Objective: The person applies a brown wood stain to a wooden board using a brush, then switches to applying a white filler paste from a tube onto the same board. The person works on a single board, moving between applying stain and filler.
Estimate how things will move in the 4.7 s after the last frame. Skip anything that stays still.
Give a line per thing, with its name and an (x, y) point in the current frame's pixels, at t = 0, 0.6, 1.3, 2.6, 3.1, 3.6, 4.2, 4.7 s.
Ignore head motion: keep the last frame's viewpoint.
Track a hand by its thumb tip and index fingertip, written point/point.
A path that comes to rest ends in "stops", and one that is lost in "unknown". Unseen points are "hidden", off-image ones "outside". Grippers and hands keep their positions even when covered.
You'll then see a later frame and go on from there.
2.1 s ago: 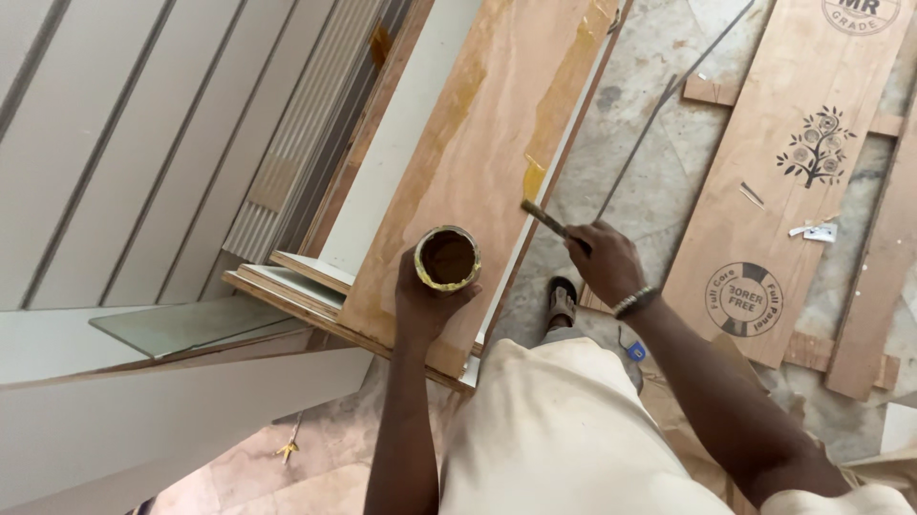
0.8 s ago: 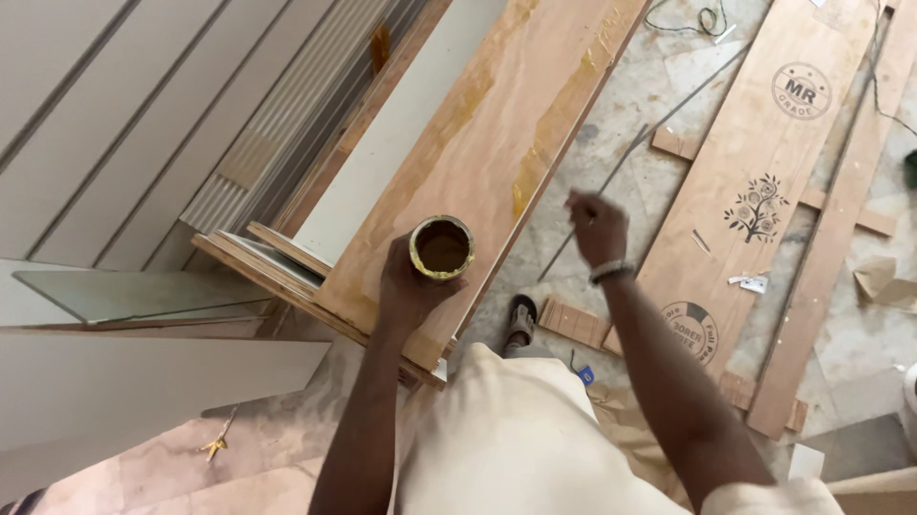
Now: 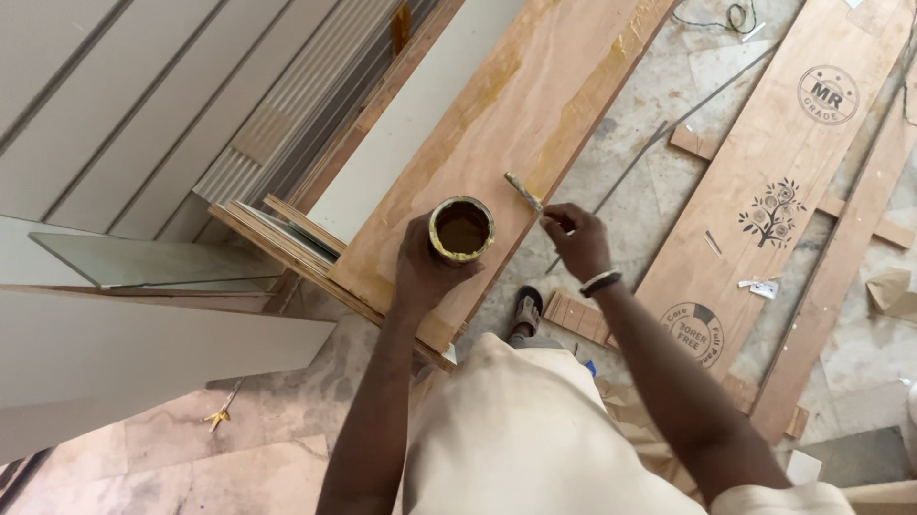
red metal tin can: (460, 232) (438, 248) (425, 245) (426, 246) (423, 244) (419, 246) stops
thin metal applicator blade: (533, 202) (576, 168) (516, 244) (485, 340) (516, 247) (473, 316) (481, 311) (468, 328)
left hand: (483, 265)/(449, 214) (461, 284)/(426, 234) (443, 283)/(413, 225) (447, 284)/(416, 233) (440, 283)/(411, 228) (433, 286)/(411, 231) (429, 291)/(409, 235) (423, 292)/(407, 233)
right hand: (546, 220)/(547, 214) (586, 189)/(584, 188) (522, 268)/(526, 260) (492, 358)/(495, 351) (525, 266)/(526, 262) (479, 336)/(487, 328) (490, 329)/(490, 325) (477, 351)/(479, 342)

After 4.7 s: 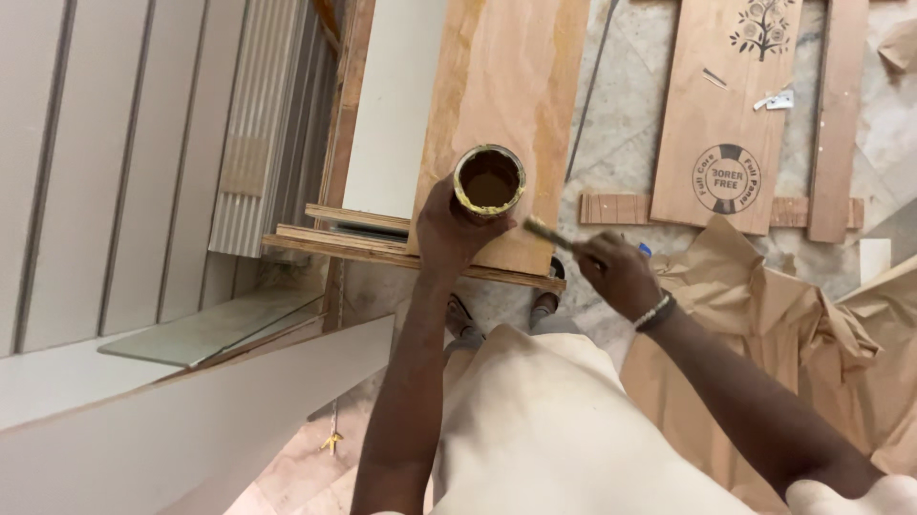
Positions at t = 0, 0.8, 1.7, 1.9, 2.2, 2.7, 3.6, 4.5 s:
thin metal applicator blade: (560, 240) (554, 248) (559, 237) (559, 274) (564, 217) (586, 271) (586, 180) (573, 123)
right hand: (580, 257)/(577, 249) (575, 265)/(573, 260) (579, 254)/(574, 242) (581, 288)/(575, 278) (585, 232)/(584, 227) (599, 278)/(598, 275) (597, 186)/(590, 201) (591, 142)/(588, 144)

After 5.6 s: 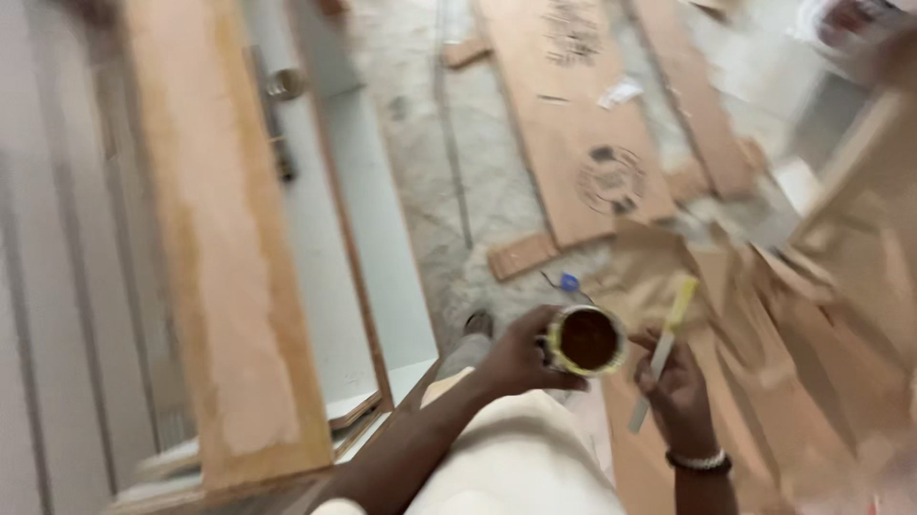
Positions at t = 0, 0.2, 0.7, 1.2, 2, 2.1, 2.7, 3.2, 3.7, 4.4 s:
red metal tin can: (583, 340) (583, 279) (476, 78) outside outside outside outside outside outside outside
thin metal applicator blade: (663, 351) (628, 283) (501, 27) outside outside outside outside outside outside outside
round metal can lid: (285, 84) (285, 84) (285, 84) (285, 84) (308, 29) outside outside outside outside outside
left hand: (582, 384)/(574, 316) (581, 325)/(571, 257) (464, 122)/(463, 68) (356, 84)/(316, 93) (326, 34)/(303, 57) outside outside outside outside outside
right hand: (640, 361)/(648, 322) (591, 315)/(613, 263) (467, 116)/(488, 53) (436, 1)/outside outside outside outside outside outside outside

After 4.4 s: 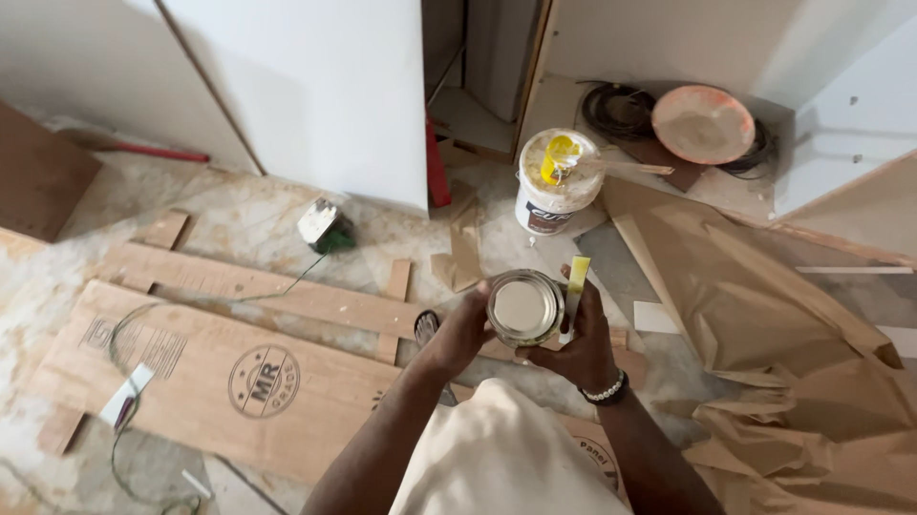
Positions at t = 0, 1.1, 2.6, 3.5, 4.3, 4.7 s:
red metal tin can: (524, 312) (580, 30) outside hidden hidden hidden
thin metal applicator blade: (573, 296) (617, 18) outside hidden hidden hidden
round metal can lid: (523, 306) (590, 8) outside hidden hidden hidden
white spreader card with blue logo: hidden outside outside (630, 155) (564, 153) (603, 173)
left hand: (487, 281)/(519, 276) (570, 39)/(569, 27) outside (596, 118)/(595, 132) (557, 121)/(552, 126) (534, 146)/(532, 148)
right hand: (517, 353)/(564, 267) (574, 66)/(600, 33) outside (630, 131)/(618, 140) (580, 117)/(569, 120) (609, 152)/(607, 160)

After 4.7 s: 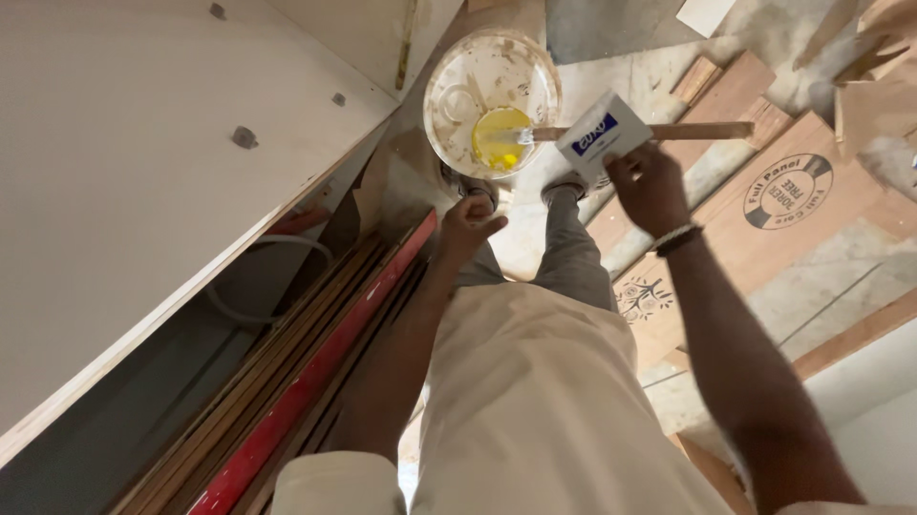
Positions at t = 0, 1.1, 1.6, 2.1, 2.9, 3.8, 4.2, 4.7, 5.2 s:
white spreader card with blue logo: (602, 137) (634, 234) (679, 202) (686, 198) (761, 287) (804, 492) outside outside outside
yellow plastic tub of white paste: (503, 139) (503, 139) (503, 139) (524, 112) (653, 137) outside outside outside outside
long wooden stick with white tip: (659, 132) (590, 187) (627, 188) (621, 170) (715, 239) outside outside outside outside
left hand: (504, 220)/(489, 202) (525, 206)/(487, 172) (533, 172)/(492, 135) (551, 137)/(495, 110) (622, 176)/(610, 106) (841, 410)/outside outside outside outside
right hand: (611, 160)/(615, 158) (653, 241)/(652, 238) (689, 208)/(666, 217) (698, 188)/(677, 212) (798, 293)/(788, 310) outside outside outside outside

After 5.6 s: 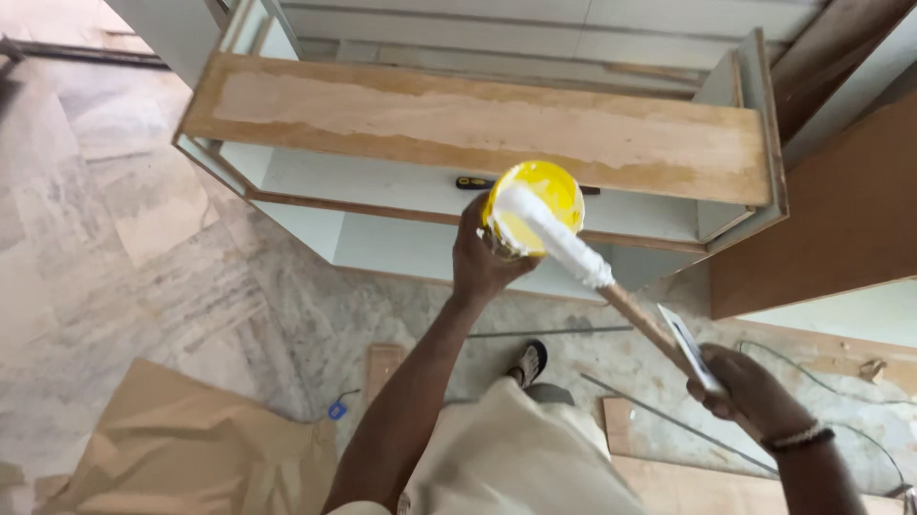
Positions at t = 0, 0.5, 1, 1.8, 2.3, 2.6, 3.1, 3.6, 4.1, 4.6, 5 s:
white spreader card with blue logo: (691, 351) (744, 298) (794, 294) (737, 269) (663, 257) (619, 283) (605, 313) (654, 237) (547, 157) (584, 234) (502, 248)
yellow plastic tub of white paste: (534, 209) (586, 140) (618, 97) (533, 85) (471, 74) (438, 57) (406, 61) (418, 87) (410, 107) (394, 79) (347, 57)
long wooden stick with white tip: (628, 306) (682, 238) (743, 231) (681, 224) (626, 230) (593, 255) (587, 259) (592, 203) (504, 153) (544, 201) (484, 199)
left hand: (542, 256)/(493, 198) (599, 176)/(551, 120) (628, 131)/(586, 76) (560, 113)/(509, 66) (498, 101)/(439, 61) (458, 84)/(405, 37) (406, 85)/(368, 41) (405, 119)/(372, 46) (410, 135)/(375, 68) (399, 106)/(350, 53) (344, 80)/(305, 23)
right hand: (707, 359)/(692, 376) (758, 305)/(747, 318) (808, 304)/(802, 316) (753, 274)/(750, 288) (673, 274)/(667, 286) (617, 289)/(599, 285) (599, 319)/(593, 326) (673, 232)/(668, 258) (561, 150)/(571, 173) (595, 227)/(585, 250) (507, 253)/(516, 264)

